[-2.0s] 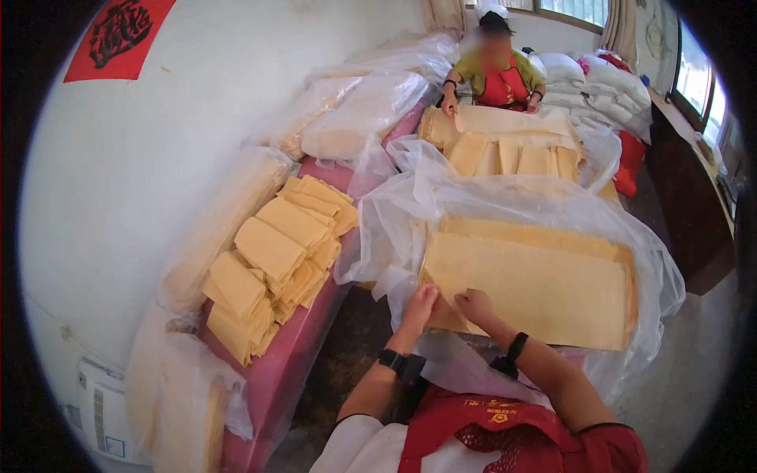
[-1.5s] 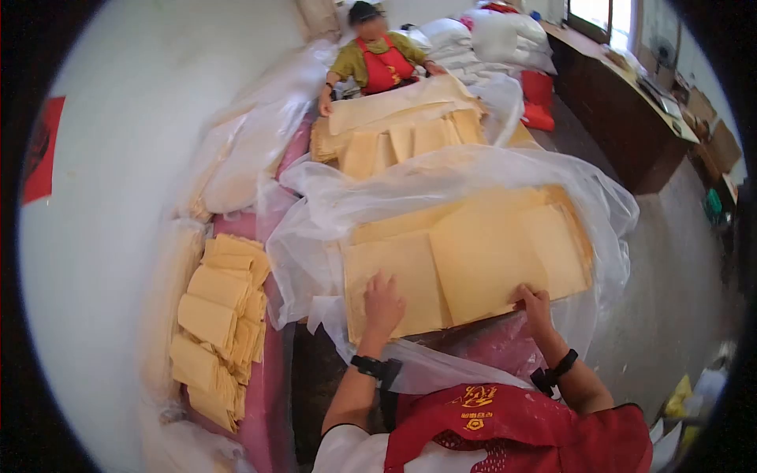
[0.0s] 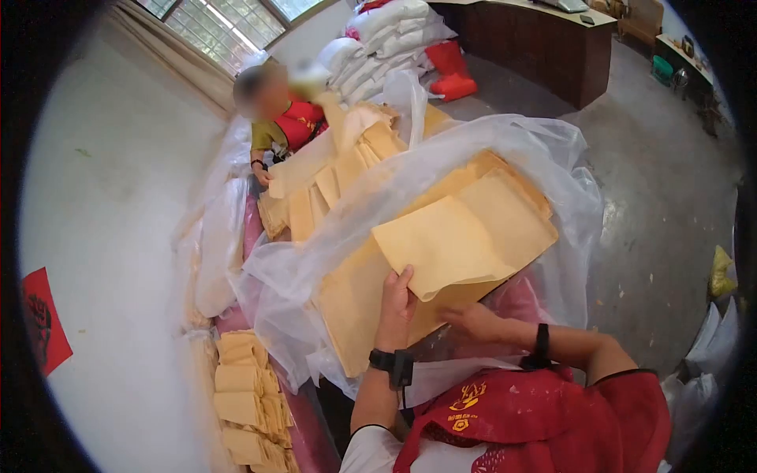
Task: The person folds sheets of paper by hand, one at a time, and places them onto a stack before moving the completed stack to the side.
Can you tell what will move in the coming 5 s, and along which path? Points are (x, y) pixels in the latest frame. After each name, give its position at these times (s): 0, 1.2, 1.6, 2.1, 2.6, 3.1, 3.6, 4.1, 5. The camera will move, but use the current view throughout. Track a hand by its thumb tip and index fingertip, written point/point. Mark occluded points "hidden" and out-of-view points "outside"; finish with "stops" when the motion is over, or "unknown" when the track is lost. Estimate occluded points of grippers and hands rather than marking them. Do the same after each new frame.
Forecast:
yellow paper sheet: (461, 242) (431, 273) (405, 285) (394, 286) (392, 289) (382, 292) (353, 313) (231, 360) (234, 355)
yellow paper sheet: hidden hidden (479, 238) (479, 238) (479, 238) (479, 238) (479, 238) (479, 238) (425, 277)
left hand: (410, 265)/(412, 256) (368, 321)/(371, 315) (387, 315)/(389, 311) (387, 312)/(382, 303) (396, 299)/(384, 280) (395, 289)/(375, 268) (348, 342)/(339, 332) (251, 367)/(242, 369) (363, 344)/(348, 342)
right hand: (447, 335)/(443, 325) (500, 264)/(505, 259) (401, 305)/(404, 299) (408, 350)/(397, 326) (427, 276)/(431, 277) (409, 319)/(396, 292) (383, 289)/(367, 285) (394, 327)/(388, 323) (417, 341)/(400, 317)

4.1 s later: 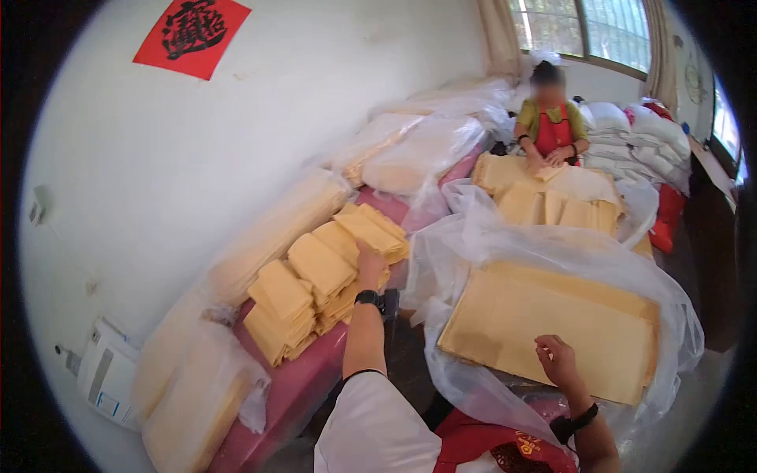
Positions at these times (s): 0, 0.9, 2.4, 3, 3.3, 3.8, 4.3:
yellow paper sheet: (548, 331) (579, 336) (594, 331) (609, 341) (603, 345) (626, 328) (581, 336)
left hand: (377, 253)/(364, 246) (482, 334)/(475, 321) (539, 334)/(538, 320) (549, 343)/(549, 330) (546, 347)/(545, 339) (586, 304)/(592, 299) (491, 335)/(495, 328)
right hand: (541, 350)/(540, 342) (519, 372)/(531, 346) (570, 351)/(564, 349) (562, 369)/(550, 373) (536, 393)/(540, 377) (603, 363)/(615, 347) (625, 349)/(635, 335)

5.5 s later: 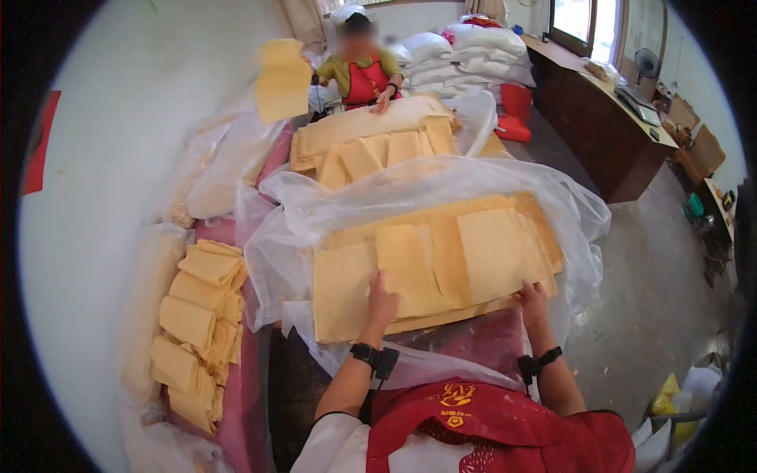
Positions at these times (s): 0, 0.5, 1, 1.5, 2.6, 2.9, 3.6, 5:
yellow paper sheet: (459, 260) (438, 262) (418, 261) (421, 266) (425, 277) (423, 277) (401, 287) (203, 287)
left hand: (393, 291)/(382, 269) (444, 293)/(443, 273) (377, 283)/(375, 271) (392, 265)/(379, 259) (390, 284)/(393, 276) (430, 283)/(428, 262) (392, 298)/(385, 278) (257, 293)/(241, 288)
right hand: (527, 281)/(525, 280) (464, 280)/(465, 268) (429, 303)/(410, 287) (419, 321)/(409, 299) (451, 293)/(449, 289) (454, 291)/(456, 285) (461, 290)/(453, 280) (458, 313)/(458, 307)

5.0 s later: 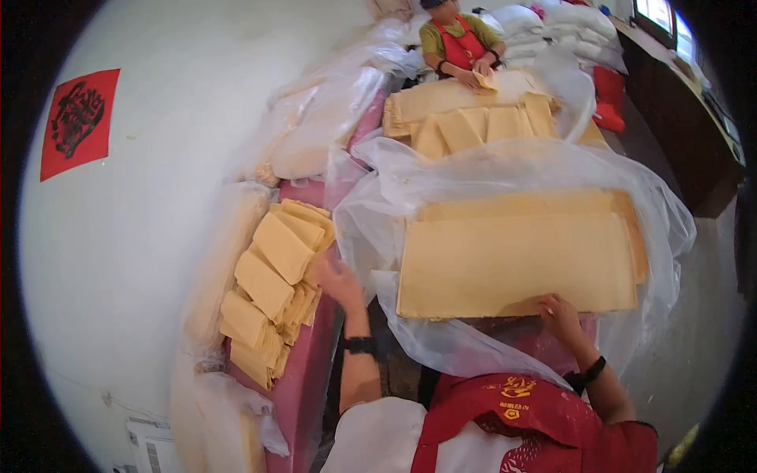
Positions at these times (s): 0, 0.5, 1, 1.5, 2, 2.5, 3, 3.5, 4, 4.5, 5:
yellow paper sheet: (517, 264) (525, 266) (517, 267) (540, 258) (553, 257) (562, 262) (574, 256) (578, 225) (542, 263) (541, 261) (528, 246)
left hand: (343, 260)/(327, 253) (405, 293)/(399, 288) (416, 274)/(413, 277) (459, 271)/(453, 256) (512, 254)/(510, 229) (501, 295)/(489, 283) (510, 266)/(515, 267) (522, 198)/(529, 192) (453, 270)/(454, 270) (463, 283)/(467, 261) (502, 281)/(494, 257)
right hand: (543, 308)/(543, 302) (530, 310)/(529, 304) (456, 311)/(458, 294) (526, 262)/(521, 272) (548, 296)/(543, 298) (553, 297)/(546, 302) (509, 329)/(508, 312) (581, 275)/(585, 262) (609, 269)/(613, 249) (603, 292)/(602, 298) (514, 276)/(517, 271)

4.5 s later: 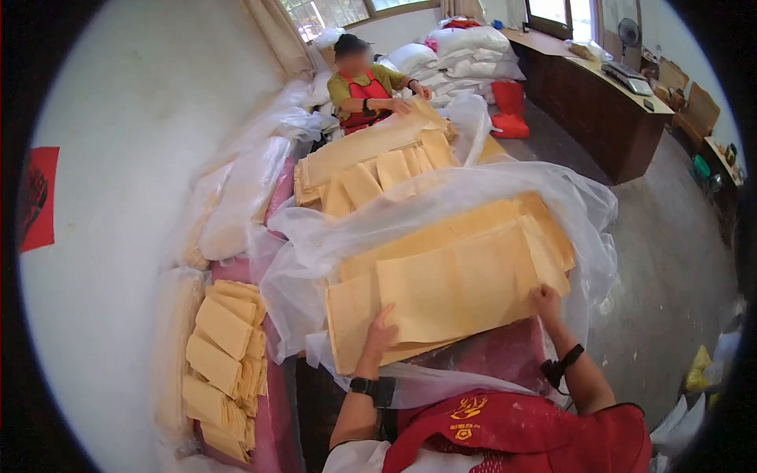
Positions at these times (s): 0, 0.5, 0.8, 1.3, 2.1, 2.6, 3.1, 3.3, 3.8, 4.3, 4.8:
yellow paper sheet: (459, 284) (441, 275) (441, 276) (443, 286) (424, 277) (425, 278) (419, 288) (376, 296) (209, 348) stops
yellow paper sheet: hidden (499, 260) (499, 260) (499, 260) (499, 260) (499, 260) (499, 260) (499, 260) (499, 260) (415, 312) (414, 312)
left hand: (393, 324)/(390, 304) (425, 313)/(412, 293) (423, 296)/(413, 280) (420, 303)/(418, 287) (430, 303)/(423, 279) (436, 285)/(429, 262) (407, 312)/(403, 296) (354, 327)/(349, 319) (262, 350)/(247, 344) (343, 339)/(335, 338) (338, 335)/(332, 332)
right hand: (532, 290)/(535, 296) (435, 305)/(437, 300) (431, 315)/(434, 307) (447, 271)/(444, 249) (458, 281)/(457, 284) (438, 287)/(442, 266) (462, 293)/(454, 290) (440, 270)/(430, 256) (442, 326)/(437, 313) (451, 326)/(438, 312) (450, 325)/(439, 310)

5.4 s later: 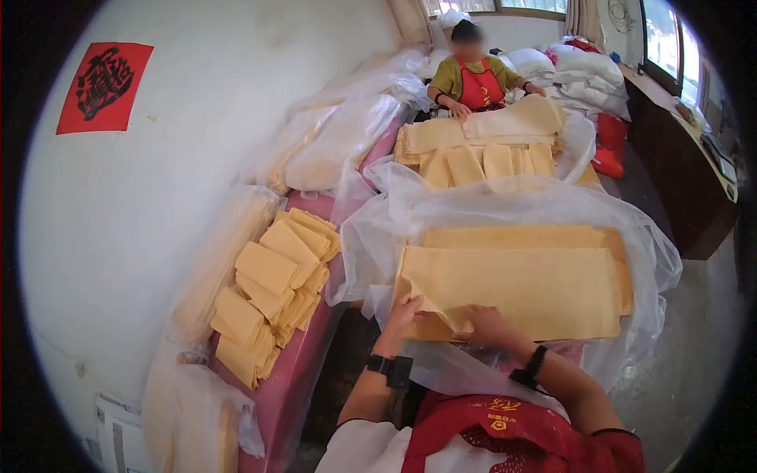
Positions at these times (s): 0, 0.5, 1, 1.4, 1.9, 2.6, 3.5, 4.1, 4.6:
yellow paper sheet: (511, 291) (497, 291) (496, 290) (498, 286) (524, 288) (542, 292) (558, 263) (537, 285) (496, 279)
left hand: (422, 298)/(426, 294) (421, 299)/(419, 294) (421, 306)/(414, 298) (402, 318)/(395, 309) (434, 265)/(426, 251) (483, 316)/(475, 298) (518, 242)/(522, 224) (463, 292)/(460, 291) (456, 287)/(459, 290)
right hand: (457, 334)/(463, 311) (432, 295)/(433, 305) (425, 302)/(430, 303) (498, 278)/(496, 281) (532, 297)/(530, 299) (541, 336)/(536, 337) (549, 319)/(558, 299) (584, 305)/(584, 299) (488, 324)/(479, 302)

